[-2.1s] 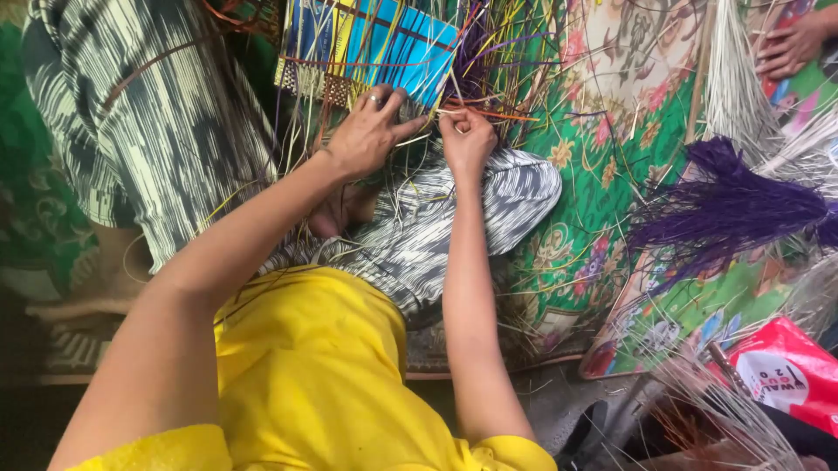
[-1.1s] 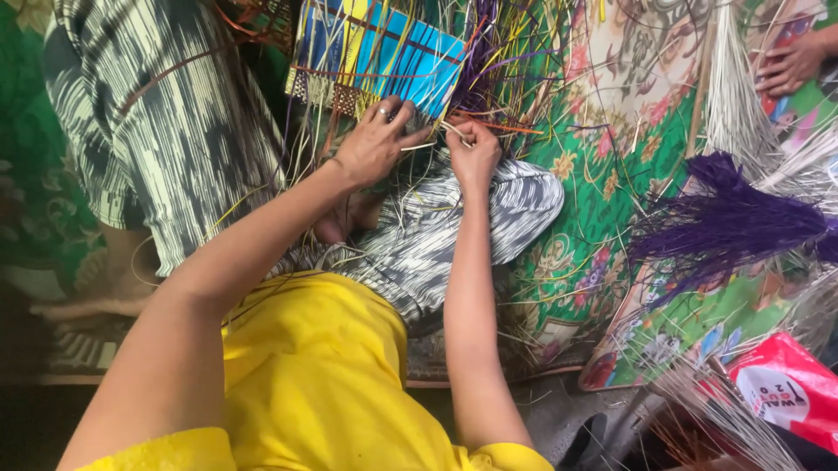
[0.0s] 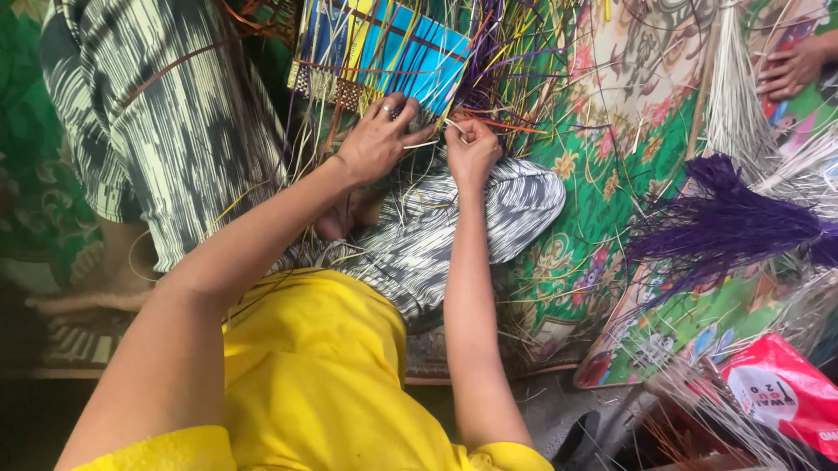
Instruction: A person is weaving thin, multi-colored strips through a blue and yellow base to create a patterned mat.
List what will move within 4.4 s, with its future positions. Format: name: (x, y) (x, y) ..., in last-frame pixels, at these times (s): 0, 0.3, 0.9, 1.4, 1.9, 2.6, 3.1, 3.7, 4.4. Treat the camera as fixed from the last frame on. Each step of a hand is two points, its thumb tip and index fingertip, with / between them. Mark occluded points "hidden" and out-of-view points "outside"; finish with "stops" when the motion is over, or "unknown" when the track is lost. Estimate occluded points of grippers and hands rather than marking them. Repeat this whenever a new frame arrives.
left hand: (407, 141)/(429, 127) (405, 141)/(429, 128) (425, 145)/(452, 121) (470, 107)/(464, 99) (451, 119)/(450, 97) (466, 101)/(463, 90) (461, 105)/(464, 94) (464, 106)/(461, 100) (454, 117)/(459, 98)

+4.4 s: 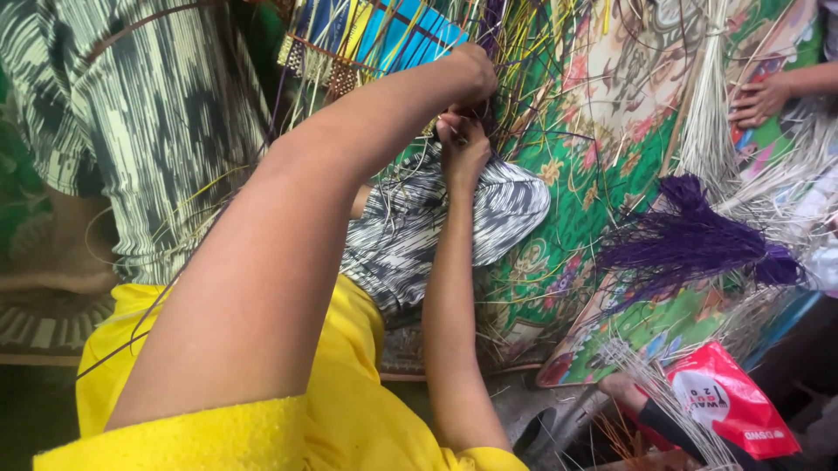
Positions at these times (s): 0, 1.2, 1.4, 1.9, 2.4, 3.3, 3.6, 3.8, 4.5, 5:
left hand: (451, 112)/(458, 94) (446, 111)/(456, 93) (453, 103)/(457, 92) (421, 97)/(423, 97) (408, 106)/(410, 99) (404, 101)/(404, 99) (399, 102)/(401, 95) (396, 100)/(398, 91) (388, 99)/(396, 87) (401, 105)/(397, 84)
right hand: (440, 128)/(442, 123) (449, 131)/(451, 120) (439, 126)/(445, 114) (463, 172)/(465, 156) (433, 139)/(435, 127) (436, 136)/(446, 140) (435, 132)/(438, 126) (433, 134)/(437, 128) (425, 135)/(437, 128) (444, 124)/(444, 130)

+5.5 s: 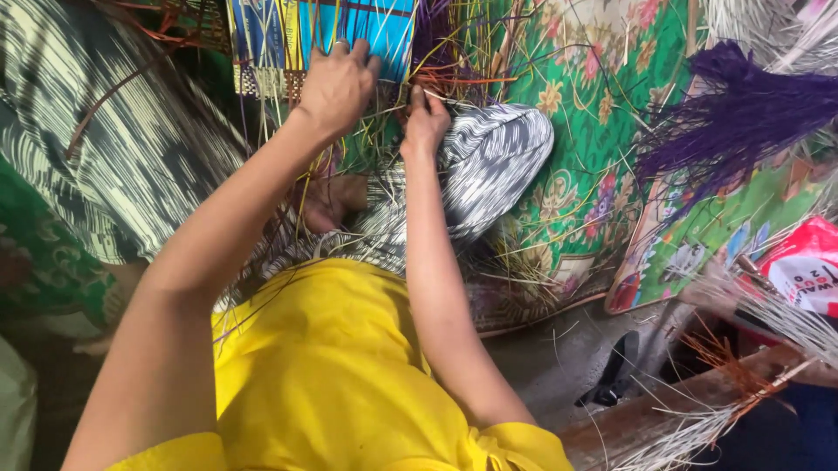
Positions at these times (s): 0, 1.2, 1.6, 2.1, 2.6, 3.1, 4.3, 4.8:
blue and yellow weaving base with multicolored strips: (322, 38) (325, 38) (318, 29) (319, 29) (344, 30) (330, 29) (347, 38) (342, 39)
left hand: (359, 80)/(361, 64) (392, 73)/(383, 73) (409, 74)/(407, 69) (386, 93)/(388, 75) (332, 71)/(339, 51) (362, 57)/(348, 30) (388, 101)/(405, 95) (376, 198)/(397, 169)
right hand: (418, 89)/(415, 88) (423, 95)/(420, 89) (412, 94)/(411, 87) (419, 108)/(418, 104) (414, 97)/(409, 80) (411, 91)/(395, 98) (412, 110)/(406, 100) (383, 137)/(385, 119)

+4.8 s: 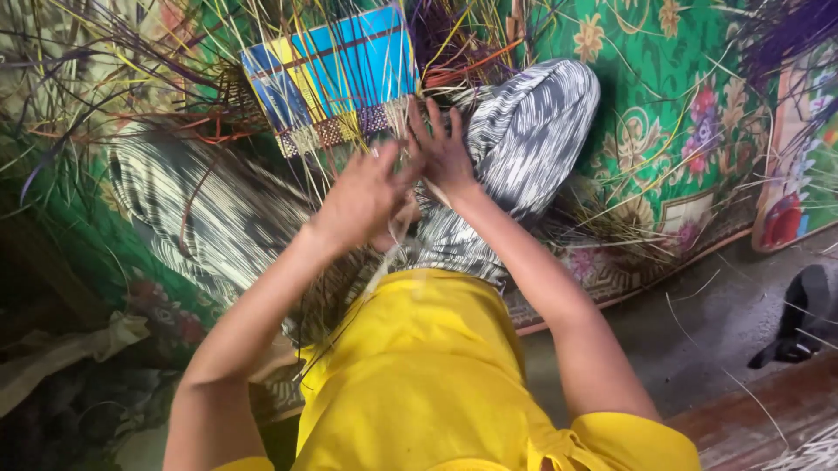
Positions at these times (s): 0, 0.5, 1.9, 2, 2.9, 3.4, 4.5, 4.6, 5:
left hand: (407, 204)/(415, 171) (400, 245)/(428, 225) (402, 136)/(428, 96) (402, 136)/(429, 96) (393, 132)/(426, 100) (392, 137)/(419, 107) (430, 105)/(426, 78) (429, 86)/(422, 87) (421, 68)/(418, 67)
right hand: (411, 142)/(406, 124) (388, 126)/(376, 116) (447, 91)/(444, 94) (462, 91)/(452, 96) (429, 86)/(425, 85) (447, 93)/(444, 90) (459, 98)/(462, 89) (440, 95)/(442, 81) (447, 113)/(429, 92)

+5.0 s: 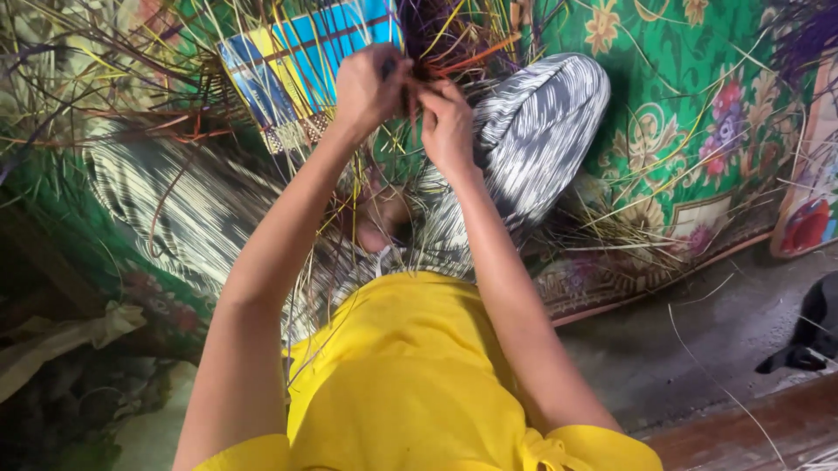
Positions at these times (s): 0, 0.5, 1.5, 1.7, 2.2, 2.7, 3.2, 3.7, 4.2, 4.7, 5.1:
blue and yellow weaving base with multicolored strips: (314, 71) (318, 71) (318, 72) (315, 75) (314, 75) (316, 76) (329, 81) (333, 82) (334, 84) (330, 78) (322, 61)
left hand: (405, 68)/(401, 66) (446, 46)/(435, 40) (342, 95)/(338, 102) (329, 102)/(321, 107) (304, 109)/(295, 112) (306, 107)/(298, 106) (317, 115)/(311, 113) (326, 118)/(316, 118) (327, 120)/(316, 119) (321, 113)/(314, 114) (310, 109)/(299, 114)
right hand: (433, 113)/(414, 92) (417, 91)/(428, 84) (473, 128)/(467, 102) (413, 105)/(401, 87) (424, 114)/(408, 92) (408, 89)/(396, 87) (416, 96)/(419, 88) (418, 103)/(420, 85) (414, 107)/(421, 89) (415, 102)/(417, 84) (409, 71)/(401, 64)

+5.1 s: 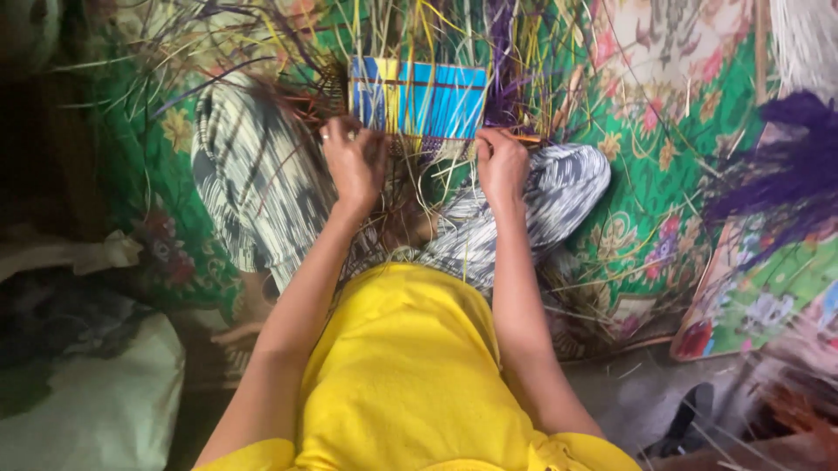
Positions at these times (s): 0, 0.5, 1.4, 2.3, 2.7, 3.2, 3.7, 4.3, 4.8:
blue and yellow weaving base with multicolored strips: (416, 107) (423, 105) (419, 107) (416, 109) (405, 109) (418, 107) (426, 106) (436, 111) (417, 107)
left hand: (389, 140)/(380, 141) (382, 134)/(374, 137) (360, 135)/(359, 121) (479, 198)/(484, 200) (530, 207)/(531, 208) (378, 129)/(378, 130) (408, 138)/(413, 132) (412, 121)/(411, 123) (477, 121)/(467, 125)
right hand: (479, 144)/(475, 135) (469, 138)/(464, 130) (444, 130)/(442, 123) (416, 138)/(413, 125) (402, 151)/(400, 135) (417, 134)/(411, 123) (414, 145)/(414, 134) (472, 158)/(485, 177) (463, 175)/(470, 183)

